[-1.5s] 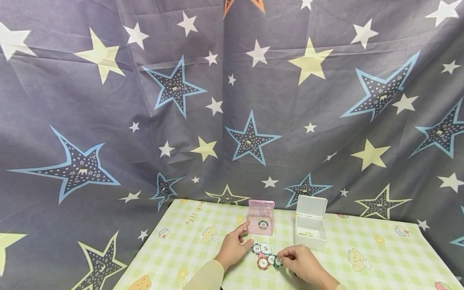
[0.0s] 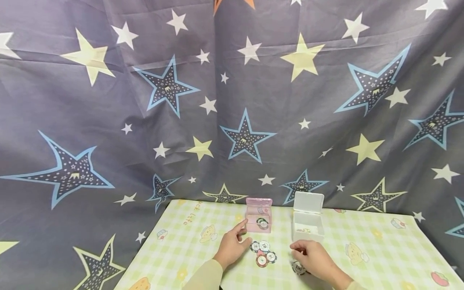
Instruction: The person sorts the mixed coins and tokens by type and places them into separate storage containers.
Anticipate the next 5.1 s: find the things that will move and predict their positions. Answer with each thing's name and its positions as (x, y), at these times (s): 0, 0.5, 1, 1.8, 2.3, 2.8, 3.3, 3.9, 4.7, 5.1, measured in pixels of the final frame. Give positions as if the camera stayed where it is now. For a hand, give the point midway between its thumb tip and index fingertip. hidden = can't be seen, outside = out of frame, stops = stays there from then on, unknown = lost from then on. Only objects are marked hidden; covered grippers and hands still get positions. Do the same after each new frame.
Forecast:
black poker chip: (298, 268) (297, 267) (296, 267) (297, 268) (297, 269) (298, 269) (295, 268) (278, 236) (264, 224) (262, 226)
right hand: (283, 249) (287, 266) (285, 266) (286, 269) (287, 270) (288, 271) (285, 270) (269, 236) (261, 219) (263, 224)

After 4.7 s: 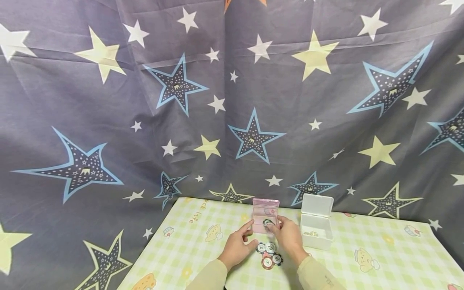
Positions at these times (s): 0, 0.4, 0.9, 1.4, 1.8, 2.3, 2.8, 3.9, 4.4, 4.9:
black poker chip: hidden hidden (317, 272) (317, 271) (316, 272) (315, 272) (314, 273) (297, 262) (295, 262) (285, 242)
right hand: (268, 220) (270, 226) (296, 251) (307, 271) (305, 270) (304, 271) (303, 272) (287, 258) (290, 257) (282, 236)

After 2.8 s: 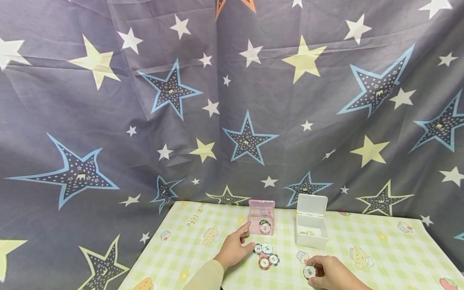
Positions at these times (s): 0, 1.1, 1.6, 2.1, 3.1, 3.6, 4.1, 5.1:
black poker chip: (310, 271) (293, 261) (292, 261) (281, 242) (264, 226) stops
right hand: (299, 271) (284, 258) (287, 257) (278, 236) (263, 221) (266, 225) (261, 244) (258, 247)

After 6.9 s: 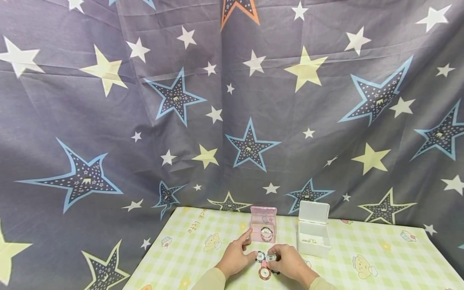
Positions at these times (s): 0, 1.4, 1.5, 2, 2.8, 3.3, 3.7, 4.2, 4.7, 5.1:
white and light blue poker chip: (270, 258) (275, 233) (273, 233) (262, 233) (257, 235) (257, 235) (257, 235) (257, 235) (257, 235) hidden
blue poker chip: (276, 268) (276, 268) (276, 268) (276, 268) (276, 268) (276, 267) (276, 266) (277, 264) (268, 230) (257, 234)
right hand: (262, 258) (269, 232) (266, 232) (255, 230) (264, 238) (267, 265) (268, 266) (271, 261) (265, 227) (261, 228)

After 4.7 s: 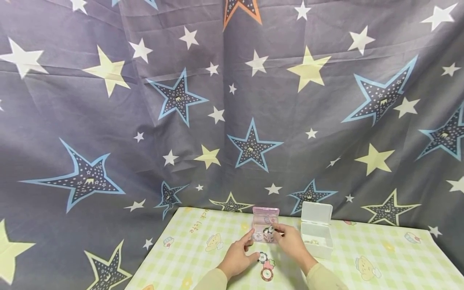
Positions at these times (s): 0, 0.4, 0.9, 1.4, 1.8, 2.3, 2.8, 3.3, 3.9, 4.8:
blue poker chip: (270, 230) (259, 235) (259, 235) (259, 235) (259, 235) (259, 235) (259, 235) (259, 235) hidden hidden
red poker chip: (267, 274) (267, 274) (267, 273) (268, 273) (269, 272) (270, 272) (273, 239) (266, 231) (259, 234) (259, 234)
right hand: (267, 228) (263, 229) (258, 269) (259, 273) (258, 273) (260, 272) (264, 238) (262, 228) (263, 231) unknown

